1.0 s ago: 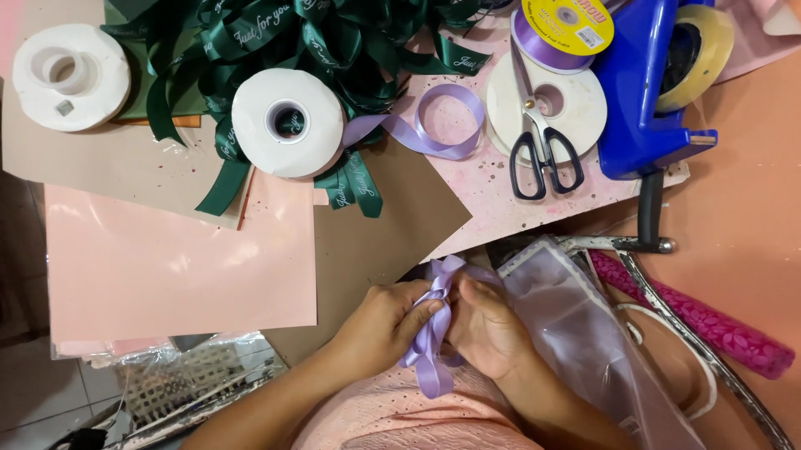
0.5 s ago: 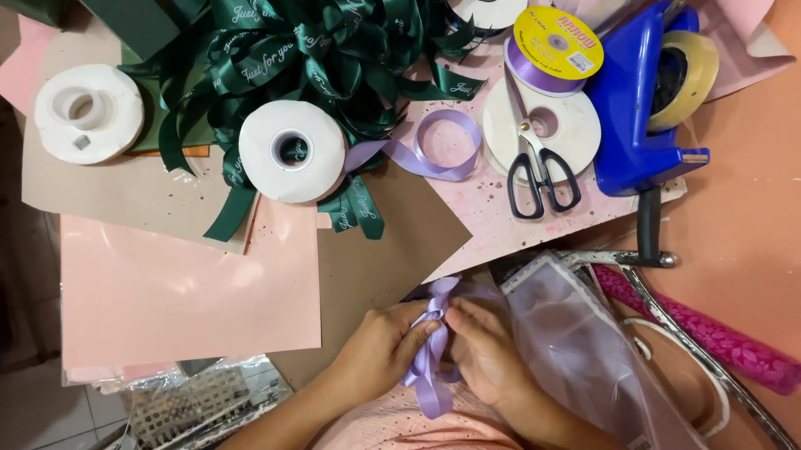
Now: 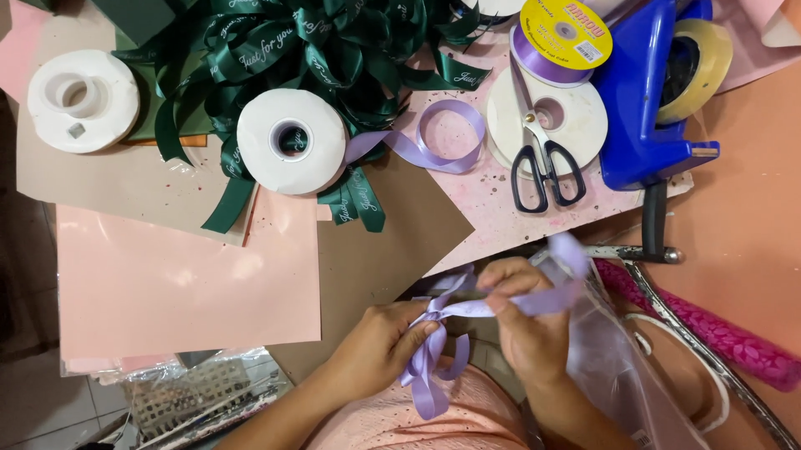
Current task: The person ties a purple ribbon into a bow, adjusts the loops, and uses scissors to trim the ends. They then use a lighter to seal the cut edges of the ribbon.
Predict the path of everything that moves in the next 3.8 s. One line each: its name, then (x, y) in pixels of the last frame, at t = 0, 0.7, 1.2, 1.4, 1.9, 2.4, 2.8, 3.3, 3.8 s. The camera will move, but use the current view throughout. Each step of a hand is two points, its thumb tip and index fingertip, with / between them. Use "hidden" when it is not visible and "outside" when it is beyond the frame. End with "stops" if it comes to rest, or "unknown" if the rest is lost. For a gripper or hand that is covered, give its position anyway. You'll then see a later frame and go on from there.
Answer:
purple ribbon bow: (438, 325) (452, 339) (446, 346) (449, 342) (455, 344) (457, 345) (449, 339) (455, 336) (488, 382)
left hand: (437, 321)/(426, 343) (452, 346)/(433, 356) (450, 344)/(431, 352) (448, 339)/(433, 349) (461, 343)/(433, 353) (463, 342)/(443, 352) (453, 326)/(441, 336) (449, 320)/(444, 322) (484, 410)/(498, 402)
right hand: (485, 301)/(491, 298) (506, 262)/(493, 272) (451, 347)/(437, 309) (460, 332)/(475, 303) (469, 315)/(495, 318) (466, 319)/(474, 273) (469, 318)/(459, 302) (464, 342)/(445, 306) (509, 264)/(476, 290)

